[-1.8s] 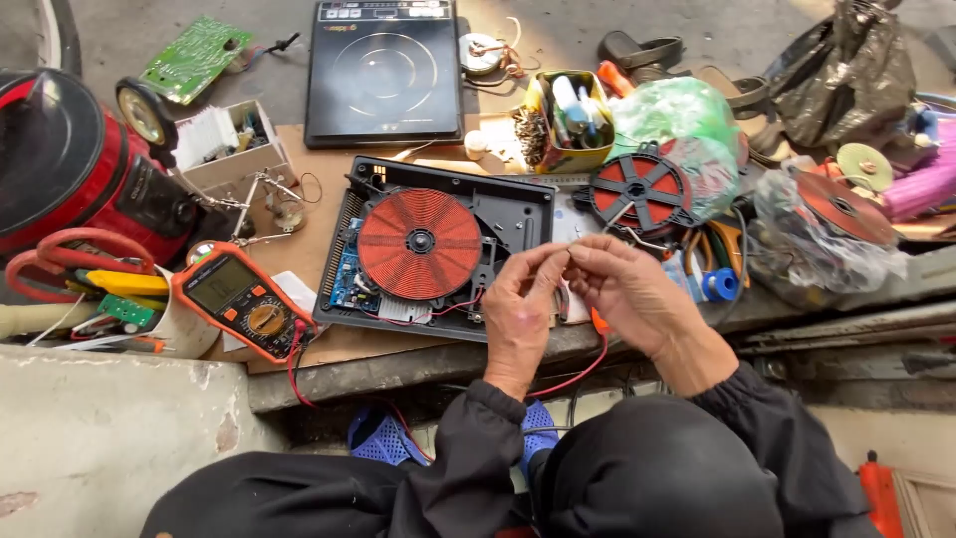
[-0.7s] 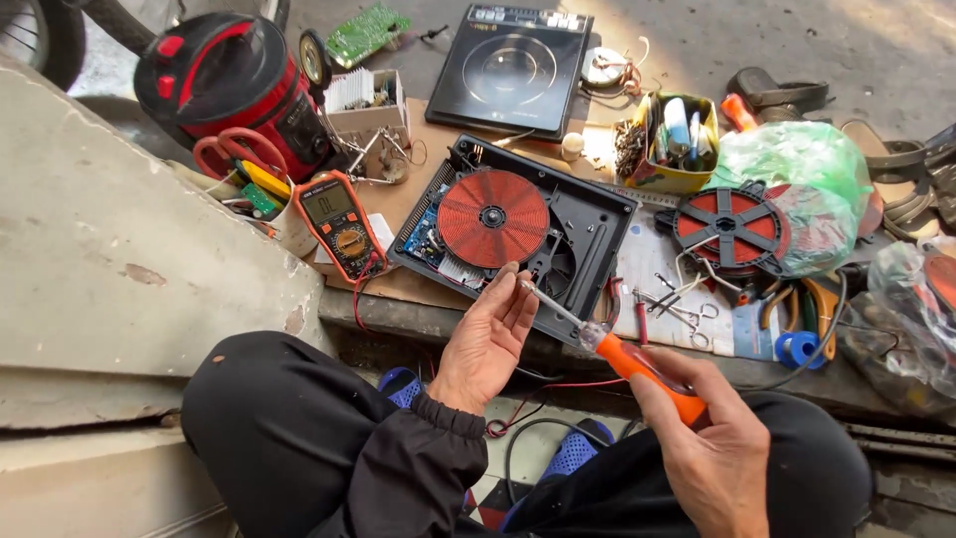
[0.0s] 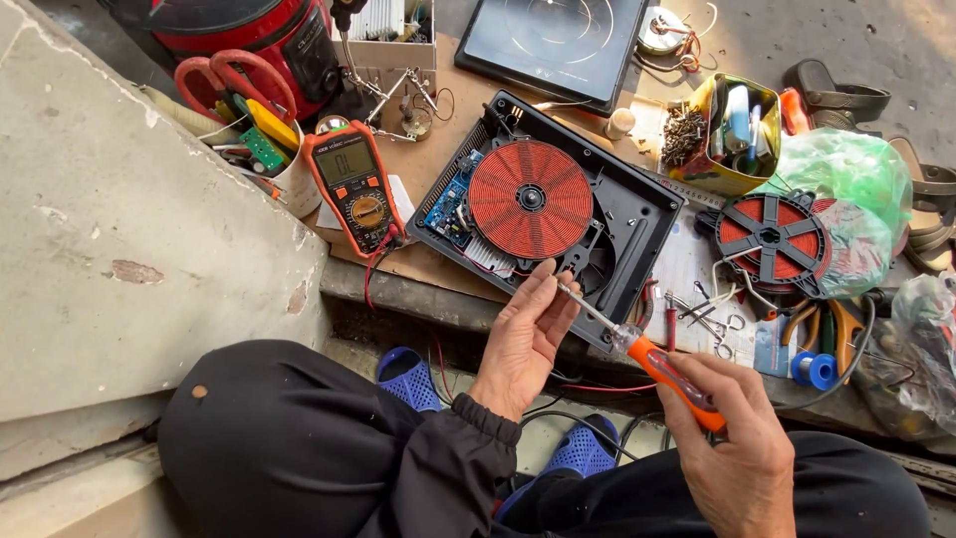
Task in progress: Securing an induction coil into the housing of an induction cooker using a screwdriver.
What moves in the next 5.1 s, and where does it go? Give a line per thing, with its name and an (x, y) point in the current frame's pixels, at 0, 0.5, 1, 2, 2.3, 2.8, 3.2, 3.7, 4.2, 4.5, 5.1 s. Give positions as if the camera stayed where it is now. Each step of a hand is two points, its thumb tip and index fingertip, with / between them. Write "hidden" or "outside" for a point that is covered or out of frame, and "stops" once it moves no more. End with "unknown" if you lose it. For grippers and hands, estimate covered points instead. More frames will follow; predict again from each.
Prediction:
orange-handled screwdriver: (651, 357) (636, 356) (631, 305) (654, 304) (648, 304) (636, 302) (628, 295) (615, 289) (576, 248) (567, 223) (556, 221)
small metal screw: (559, 284) (558, 286) (555, 280) (557, 264) (551, 265) (542, 268) (537, 267) (534, 269) hidden hidden hidden
left hand: (543, 287)/(548, 263) (545, 289)/(555, 278) (543, 282)/(557, 275) (538, 277)/(542, 270) (513, 274)/(515, 276) (523, 276)/(521, 279) (524, 277)/(524, 279) (524, 276)/(522, 280) (527, 278)/(527, 280) (538, 248)/(525, 222) (571, 237)/(566, 216)
right hand: (663, 400)/(675, 364) (662, 376)/(665, 365) (588, 321)/(611, 275) (583, 277)/(597, 273) (579, 280)/(592, 276) (566, 279)/(578, 274) (560, 275)/(571, 271) (557, 279)/(567, 275) (538, 260)/(546, 257) (530, 256)/(538, 248) (564, 226)/(543, 198)

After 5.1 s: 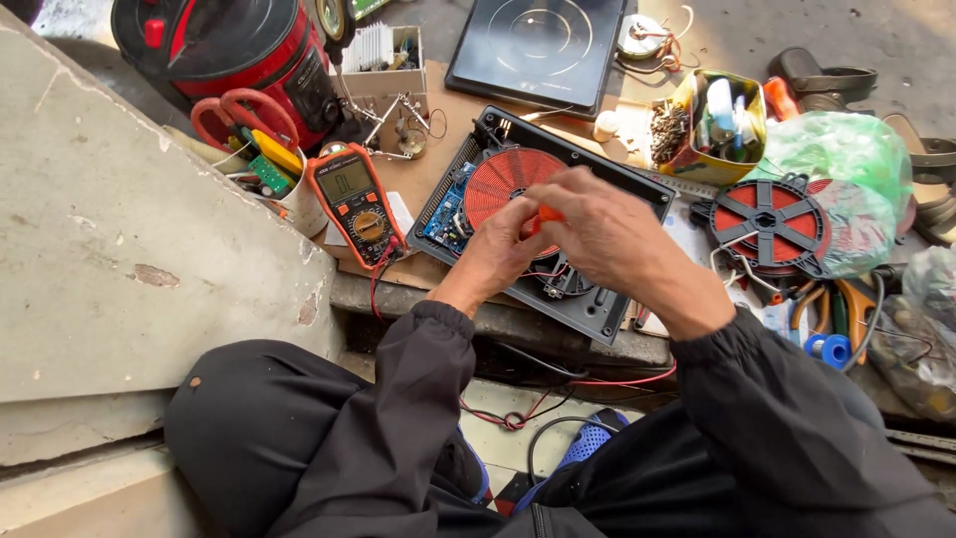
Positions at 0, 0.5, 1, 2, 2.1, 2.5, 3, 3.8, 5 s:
orange-handled screwdriver: (541, 221) (530, 215) (520, 215) (527, 218) (525, 220) (527, 217) (527, 230) (539, 227) (536, 222)
left hand: (559, 236)/(554, 217) (542, 238)/(541, 213) (541, 235)/(530, 212) (547, 246)/(543, 227) (549, 249)/(541, 221) (546, 243)/(543, 220) (524, 268)/(516, 241) (519, 284)/(502, 279) (518, 284)/(504, 275)
right hand: (544, 223)/(525, 200) (525, 220)/(538, 210) (511, 215)/(547, 202) (521, 226)/(536, 218) (520, 215)/(539, 216) (523, 220)/(535, 211) (523, 234)/(528, 220) (510, 229)/(554, 228) (511, 234)/(547, 215)

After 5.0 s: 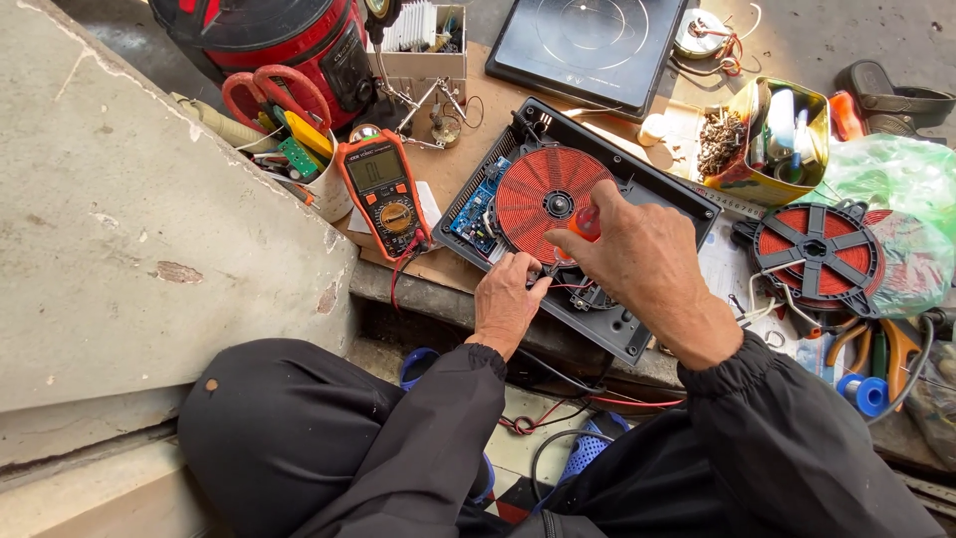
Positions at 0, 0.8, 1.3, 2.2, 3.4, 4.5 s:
orange-handled screwdriver: (583, 224) (564, 236) (920, 156) (845, 170) (651, 312) (639, 280)
small metal screw: hidden hidden hidden hidden (517, 260) (552, 240)
left hand: (550, 283)/(537, 272) (544, 283)/(537, 275) (630, 232)/(632, 221) (641, 232)/(638, 233) (497, 252)/(512, 247) (533, 234)/(550, 231)
right hand: (555, 234)/(595, 217) (545, 246)/(576, 228) (943, 131)/(944, 153) (870, 149)/(883, 166) (721, 324)/(703, 310) (655, 314)/(680, 280)

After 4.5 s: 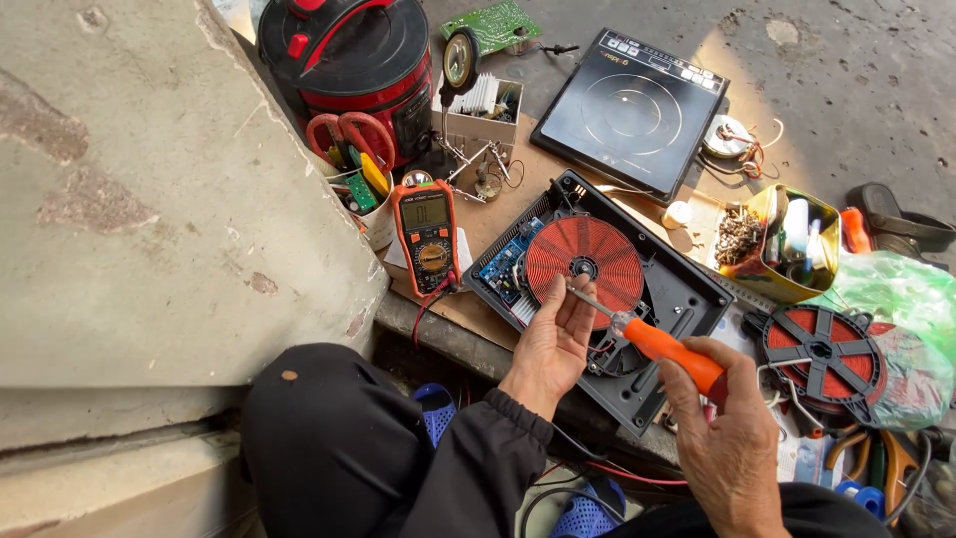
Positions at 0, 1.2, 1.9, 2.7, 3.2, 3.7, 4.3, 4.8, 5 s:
orange-handled screwdriver: (653, 341) (603, 200) (588, 188) (586, 183) (591, 180) (590, 180) (586, 175) (572, 182) (575, 183)
small metal screw: (569, 288) (552, 222) (554, 220) hidden hidden hidden hidden hidden hidden
left hand: (553, 280)/(569, 280) (557, 228)/(561, 222) (553, 225)/(561, 226) (544, 224)/(541, 234) (545, 227)/(542, 236) (545, 227)/(543, 236) (546, 225)/(544, 234) (546, 234)/(546, 238) (545, 235)/(546, 239)
right hand: (666, 375)/(690, 347) (608, 207)/(622, 191) (584, 194)/(600, 181) (577, 188)/(587, 180) (584, 187)/(591, 176) (580, 187)/(590, 178) (566, 180)/(590, 174) (568, 188)/(572, 175) (569, 188)/(575, 178)

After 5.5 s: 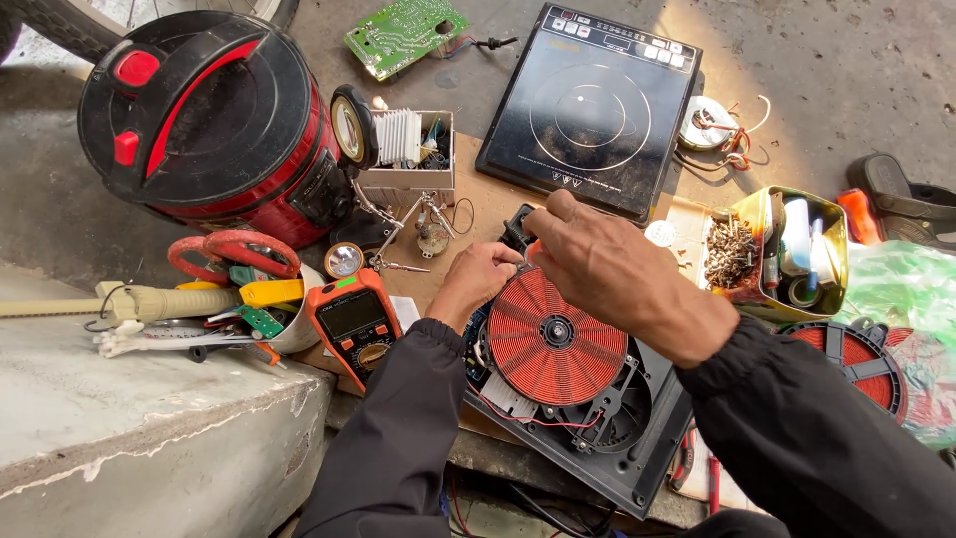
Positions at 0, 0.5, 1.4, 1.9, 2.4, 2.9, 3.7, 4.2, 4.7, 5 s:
orange-handled screwdriver: (536, 251) (557, 238) (517, 242) (531, 235) (551, 233) (533, 238) (537, 245) (551, 252) (531, 237) (526, 236)
left hand: (513, 270)/(520, 262) (510, 273)/(520, 258) (509, 270)/(496, 266) (500, 271)/(510, 251) (492, 277)/(515, 264) (500, 277)/(513, 264) (510, 284)/(511, 267) (504, 283)/(506, 272) (504, 283)/(504, 262) (495, 285)/(499, 264)
right hand: (542, 257)/(552, 243) (536, 236)/(565, 236) (520, 251)/(520, 230) (528, 236)/(544, 228) (541, 235)/(558, 228) (533, 238)/(537, 229) (537, 249)/(539, 236) (536, 253)/(560, 253) (522, 243)/(522, 220) (511, 239)/(529, 213)

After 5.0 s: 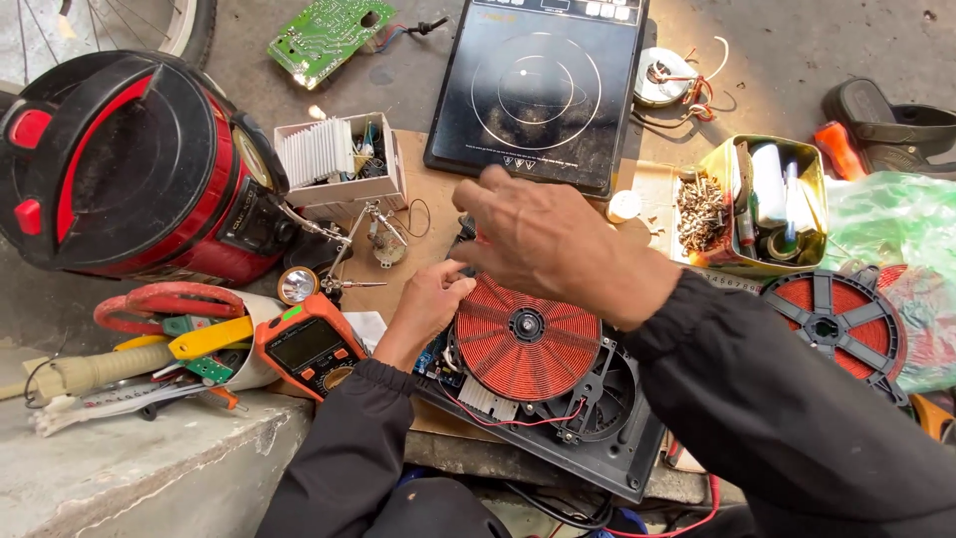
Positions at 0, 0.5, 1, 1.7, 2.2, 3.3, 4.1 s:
orange-handled screwdriver: (481, 242) (461, 255) (516, 227) (671, 244) (681, 292) (691, 283) (698, 295)
left hand: (472, 286)/(475, 263) (490, 276)/(483, 234) (482, 279)/(497, 258) (465, 263)/(469, 253) stops
right hand: (465, 249)/(481, 217) (461, 253)/(481, 234) (503, 243)/(496, 197) (672, 253)/(719, 211) (677, 310)/(714, 271) (684, 282)/(711, 263) (687, 294)/(721, 270)

